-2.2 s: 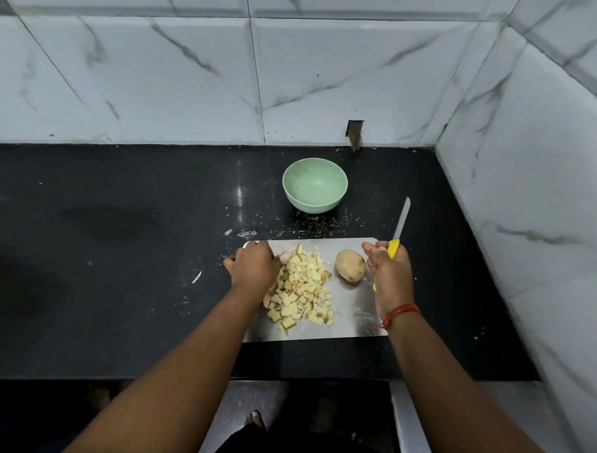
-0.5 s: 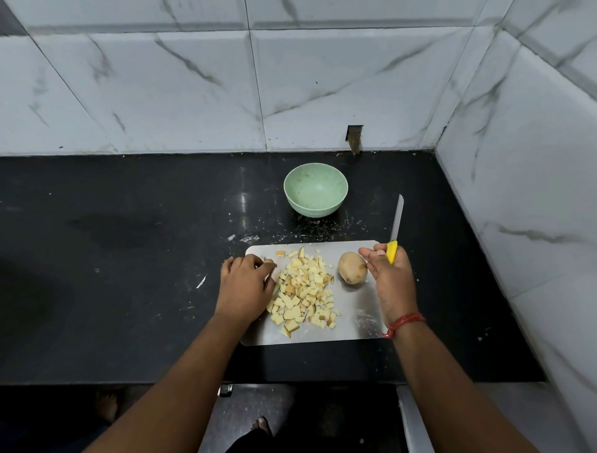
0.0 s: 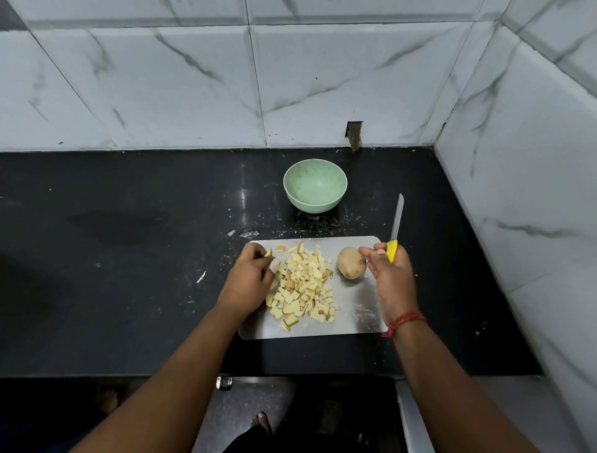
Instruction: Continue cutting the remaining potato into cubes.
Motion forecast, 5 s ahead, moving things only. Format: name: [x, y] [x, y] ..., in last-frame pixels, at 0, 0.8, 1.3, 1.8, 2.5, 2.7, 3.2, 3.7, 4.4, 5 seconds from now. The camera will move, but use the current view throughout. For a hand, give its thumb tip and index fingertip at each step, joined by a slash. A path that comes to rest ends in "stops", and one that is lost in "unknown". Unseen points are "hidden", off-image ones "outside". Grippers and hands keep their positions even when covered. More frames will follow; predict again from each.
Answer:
yellow-handled knife: [394, 238] [395, 279] [391, 313] [376, 321] [387, 340] [392, 334] [379, 322] [374, 324] [376, 334] [403, 324]
small potato piece: [269, 254] [364, 298] [365, 300] [364, 300] [366, 301] [366, 302] [365, 301] [364, 302] [365, 303] [367, 297]
left hand: [275, 262]/[274, 264] [360, 322]/[362, 297] [358, 331]/[359, 296] [358, 328]/[358, 297] [362, 329]/[359, 298] [363, 324]/[356, 298] [355, 324]/[355, 299] [354, 324]/[351, 298] [364, 327]/[350, 298] [363, 319]/[351, 291]
right hand: [376, 251]/[373, 248] [379, 291]/[377, 293] [387, 326]/[390, 330] [379, 342]/[383, 339] [389, 361]/[392, 367] [391, 351]/[394, 358] [381, 341]/[386, 343] [377, 347]/[381, 345] [379, 359]/[379, 357] [398, 338]/[401, 348]

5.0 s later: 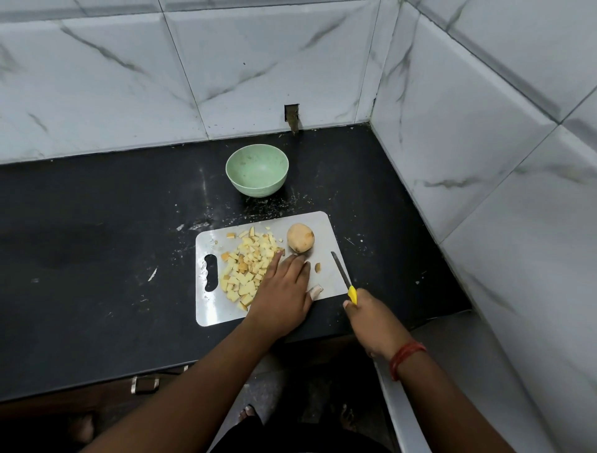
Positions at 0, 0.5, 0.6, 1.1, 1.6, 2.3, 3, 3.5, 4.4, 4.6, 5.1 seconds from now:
yellow-handled knife: [349, 284] [340, 288] [339, 287] [343, 277] [339, 282] [342, 293] [356, 272] [345, 263] [327, 258] [327, 258] [327, 252]
whole potato: [300, 238] [300, 238] [300, 238] [300, 238] [300, 238] [300, 238] [300, 238] [304, 238] [311, 255] [310, 252] [312, 247]
left hand: [315, 287]/[303, 264] [319, 293]/[313, 267] [320, 294]/[314, 269] [326, 291]/[319, 266] [325, 290]/[319, 262] [325, 286]/[318, 262] [303, 285]/[295, 263] [296, 244]/[299, 225] [309, 256]/[305, 248] [305, 252]/[302, 243] [311, 246]/[307, 238]
right hand: [345, 297]/[349, 306] [341, 301]/[347, 306] [341, 301]/[347, 305] [343, 291]/[346, 293] [339, 296]/[343, 299] [345, 313]/[346, 313] [354, 286]/[357, 296] [343, 276]/[346, 285] [326, 272]/[333, 278] [326, 271]/[332, 277] [327, 267]/[331, 271]

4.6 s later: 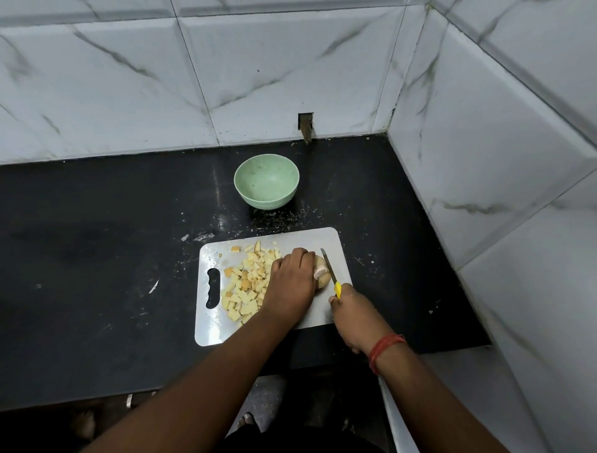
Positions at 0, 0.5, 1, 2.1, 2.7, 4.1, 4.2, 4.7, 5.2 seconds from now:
yellow-handled knife: [335, 281] [335, 275] [335, 276] [335, 275] [341, 298] [329, 274] [332, 282] [338, 280] [329, 279]
right hand: [333, 295]/[339, 302] [334, 291]/[338, 294] [333, 291]/[338, 294] [334, 288]/[337, 290] [344, 316]/[347, 316] [333, 295]/[333, 293] [339, 304]/[340, 300] [334, 295]/[339, 293] [330, 298]/[335, 285]

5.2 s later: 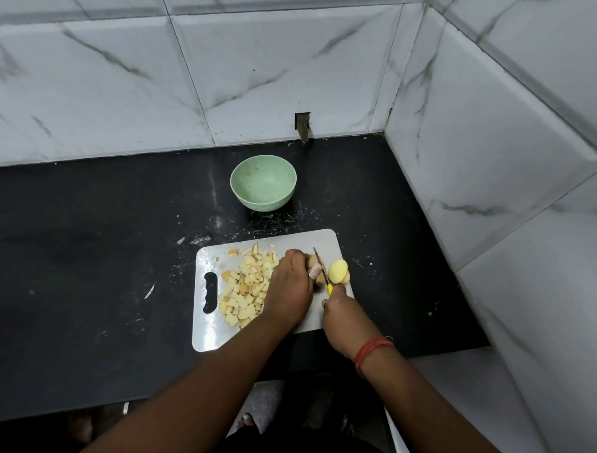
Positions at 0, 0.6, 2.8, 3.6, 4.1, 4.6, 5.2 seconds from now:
yellow-handled knife: [327, 282] [328, 285] [323, 282] [336, 305] [344, 319] [364, 308] [341, 245]
whole potato: [314, 270] [316, 270] [314, 270] [319, 276] [323, 277] [324, 278] [320, 291]
stack of round potato slices: [339, 272] [339, 272] [339, 272] [339, 272] [339, 272] [339, 272] [327, 262]
left hand: [314, 266]/[304, 264] [314, 267]/[306, 265] [307, 270]/[304, 260] [314, 270]/[315, 257] [313, 275]/[319, 255] [316, 276]/[329, 254] [315, 288]/[307, 284]
right hand: [329, 301]/[333, 288] [342, 319]/[339, 323] [324, 305]/[321, 299] unknown

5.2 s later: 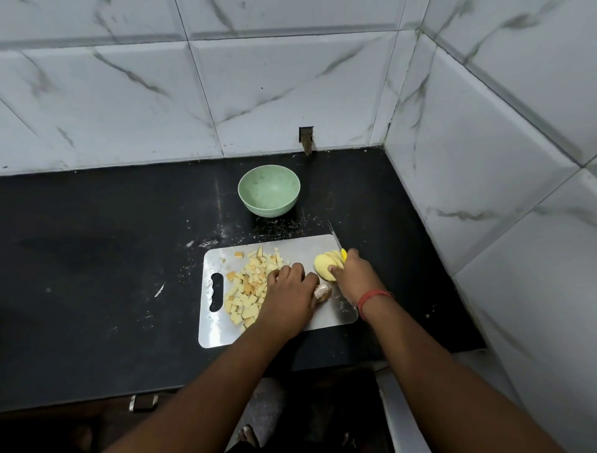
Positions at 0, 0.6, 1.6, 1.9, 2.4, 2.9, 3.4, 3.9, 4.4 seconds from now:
yellow-handled knife: [341, 248] [344, 247] [348, 281] [345, 296] [340, 300] [338, 298] [337, 312] [347, 308] [343, 303]
stack of round potato slices: [328, 265] [313, 248] stops
left hand: [317, 289]/[309, 286] [326, 276]/[314, 283] [330, 307]/[321, 284] [328, 305]/[320, 278] [326, 304]/[319, 274] [327, 306]/[320, 273] stops
right hand: [332, 266]/[347, 261] [335, 259]/[338, 265] [344, 292]/[346, 294] [344, 311]/[350, 309] [344, 327]/[347, 314] [342, 326]/[350, 312] [337, 353]/[336, 343] [348, 330]/[357, 316] [346, 324]/[352, 312]

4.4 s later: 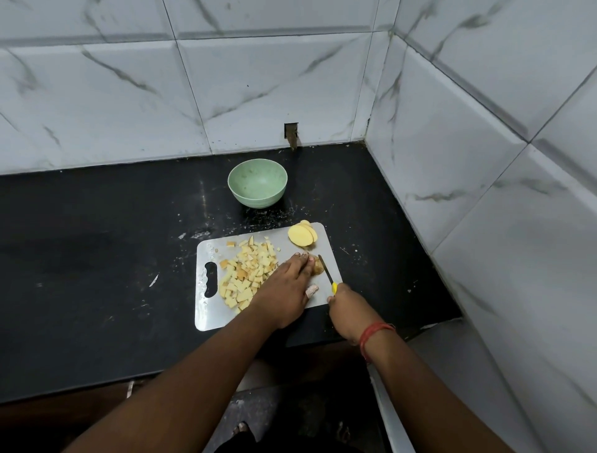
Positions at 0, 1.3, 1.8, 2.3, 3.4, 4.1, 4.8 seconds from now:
yellow-handled knife: [332, 282] hidden [331, 290] [335, 299] [320, 275] [332, 295] [319, 272]
left hand: [314, 284]/[310, 252] [317, 283]/[317, 272] [313, 292]/[320, 271] [314, 292]/[321, 270] [303, 279]/[298, 257] stops

